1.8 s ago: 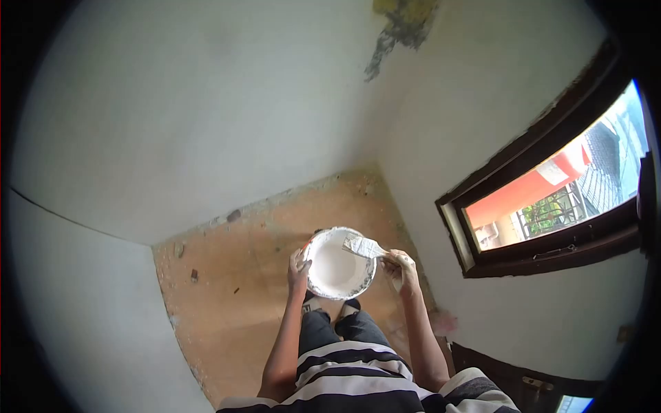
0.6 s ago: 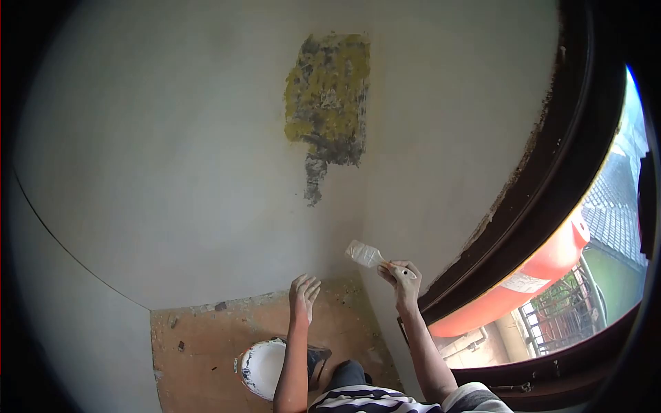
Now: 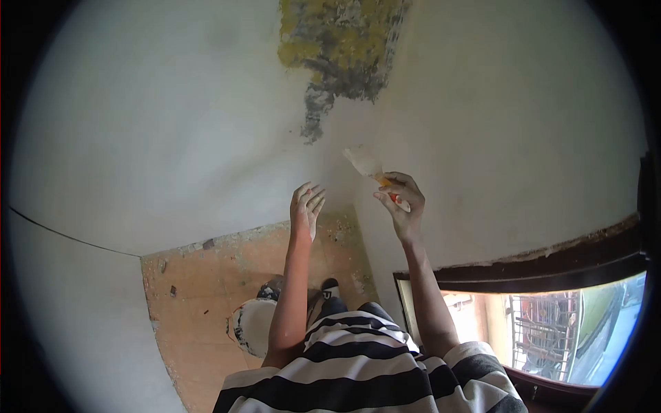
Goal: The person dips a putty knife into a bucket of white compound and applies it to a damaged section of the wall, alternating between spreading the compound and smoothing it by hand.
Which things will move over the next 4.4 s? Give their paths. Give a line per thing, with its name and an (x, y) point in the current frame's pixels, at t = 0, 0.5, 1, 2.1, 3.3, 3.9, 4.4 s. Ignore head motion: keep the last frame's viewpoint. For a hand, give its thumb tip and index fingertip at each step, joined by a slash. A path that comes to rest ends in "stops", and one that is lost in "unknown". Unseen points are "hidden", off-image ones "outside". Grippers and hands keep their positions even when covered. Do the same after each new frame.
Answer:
paint-covered brush with orange handle: (374, 173) (403, 100) outside outside outside outside outside
left hand: (307, 190)/(310, 181) (335, 142)/(335, 136) (340, 62)/(345, 49) (360, 41)/(369, 32) (381, 4)/outside (367, 10)/outside (365, 16)/outside
right hand: (383, 191)/(383, 186) (407, 118)/(410, 108) (438, 4)/outside (431, 3)/outside outside (422, 13)/outside outside

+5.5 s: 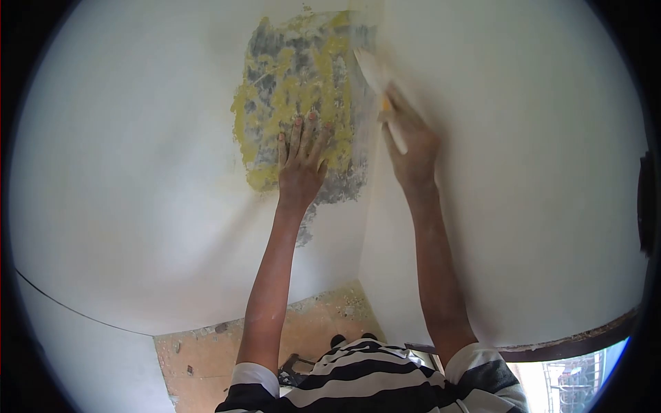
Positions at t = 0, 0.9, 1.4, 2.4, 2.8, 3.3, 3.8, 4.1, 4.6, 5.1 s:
paint-covered brush with orange handle: (379, 86) (382, 102) (376, 210) (397, 156) (367, 206) (371, 193) (369, 160) (365, 210) (375, 138) (370, 144)
left hand: (326, 161)/(329, 124) (328, 165)/(328, 127) (327, 175)/(327, 136) stops
right hand: (385, 122)/(381, 115) (387, 136)/(388, 131) (376, 233)/(372, 228) (398, 182)/(399, 172) (366, 235)/(365, 236) (380, 218)/(376, 219) (370, 197)/(372, 201) (370, 239)/(370, 241) (383, 172)/(382, 175) (370, 184)/(371, 189)

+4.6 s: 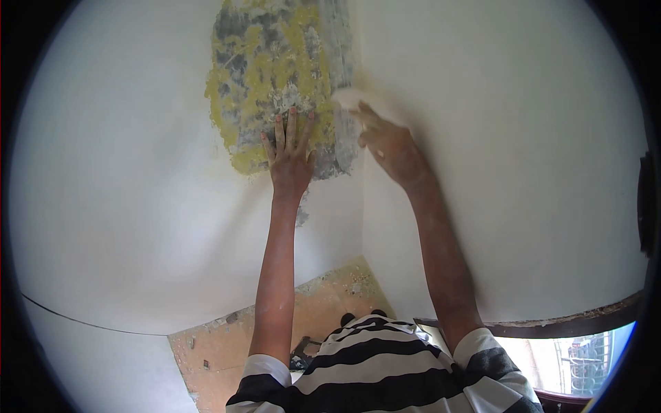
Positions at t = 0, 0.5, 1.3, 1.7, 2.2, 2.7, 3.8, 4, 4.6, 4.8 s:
paint-covered brush with orange handle: (356, 107) (353, 116) (371, 223) (361, 233) (355, 223) (365, 215) (352, 180) (366, 202) (364, 112) (349, 147)
left hand: (315, 150)/(313, 115) (315, 151)/(309, 116) (333, 211)/(327, 196) (314, 218)/(318, 211) (309, 218)/(312, 212) (295, 181)/(300, 172) (298, 170)/(282, 132) stops
right hand: (368, 143)/(367, 145) (357, 157)/(359, 161) (372, 230)/(372, 226) (381, 220)/(372, 227) (369, 234)/(363, 233) (368, 217)/(365, 221) (357, 191)/(351, 196) (369, 210)/(363, 216) (371, 130)/(357, 141) (356, 160)/(346, 170)

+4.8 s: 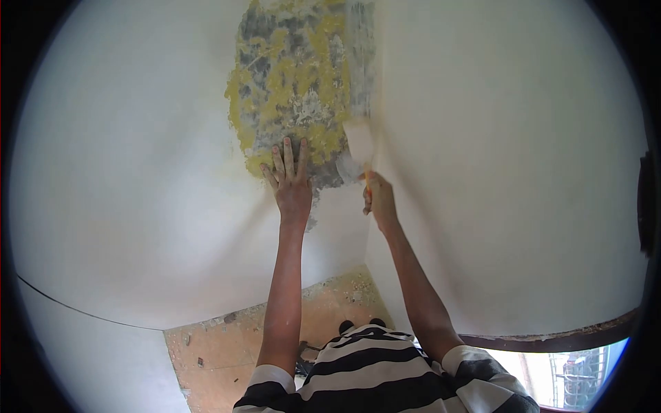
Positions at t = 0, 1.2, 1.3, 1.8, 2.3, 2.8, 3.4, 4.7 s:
paint-covered brush with orange handle: (365, 158) (349, 185) (349, 202) (351, 148) (342, 135) (350, 190) (347, 153) (358, 223)
right hand: (371, 171)/(360, 181) (352, 197)/(348, 210) (352, 213)/(347, 225) (351, 141)/(344, 157) (345, 151)/(341, 170) (349, 193)/(345, 202) (353, 164)/(348, 185) (361, 224)/(359, 240)

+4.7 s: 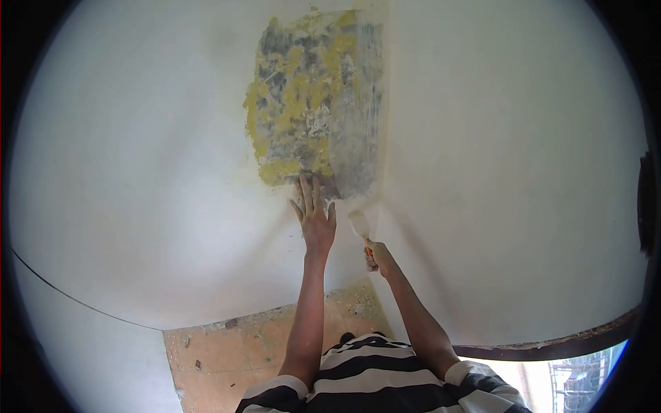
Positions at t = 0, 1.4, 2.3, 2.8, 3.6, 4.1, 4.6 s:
paint-covered brush with orange handle: (364, 233) (341, 179) (357, 231) (362, 129) (375, 171) (356, 204) (319, 168)
left hand: (331, 204)/(314, 177) (318, 212)/(300, 188) (325, 213)/(309, 189) (326, 208)/(309, 182) (330, 210)/(316, 185) (322, 209)/(303, 186) (300, 216)/(279, 196)
right hand: (366, 234)/(363, 250) (340, 174)/(337, 190) (360, 233)/(357, 248) (373, 142)/(365, 162) (376, 167)/(375, 183) (362, 215)/(354, 230) (321, 174)/(319, 195)

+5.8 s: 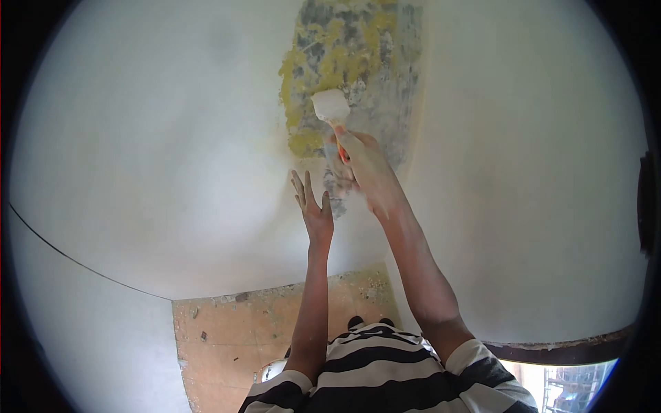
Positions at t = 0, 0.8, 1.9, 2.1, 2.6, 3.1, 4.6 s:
paint-covered brush with orange handle: (336, 120) (341, 215) (357, 214) (356, 187) (367, 161) (361, 197) (414, 236)
left hand: (327, 193)/(307, 171) (325, 200)/(304, 180) (340, 202)/(324, 181) (340, 203)/(325, 181) (334, 198)/(318, 177) (343, 208)/(331, 188) (412, 256)/(422, 255)
right hand: (339, 125)/(329, 144) (347, 219)/(338, 234) (361, 224)/(358, 239) (356, 186)/(354, 203) (369, 179)/(360, 194) (362, 197)/(359, 211) (421, 259)/(419, 251)

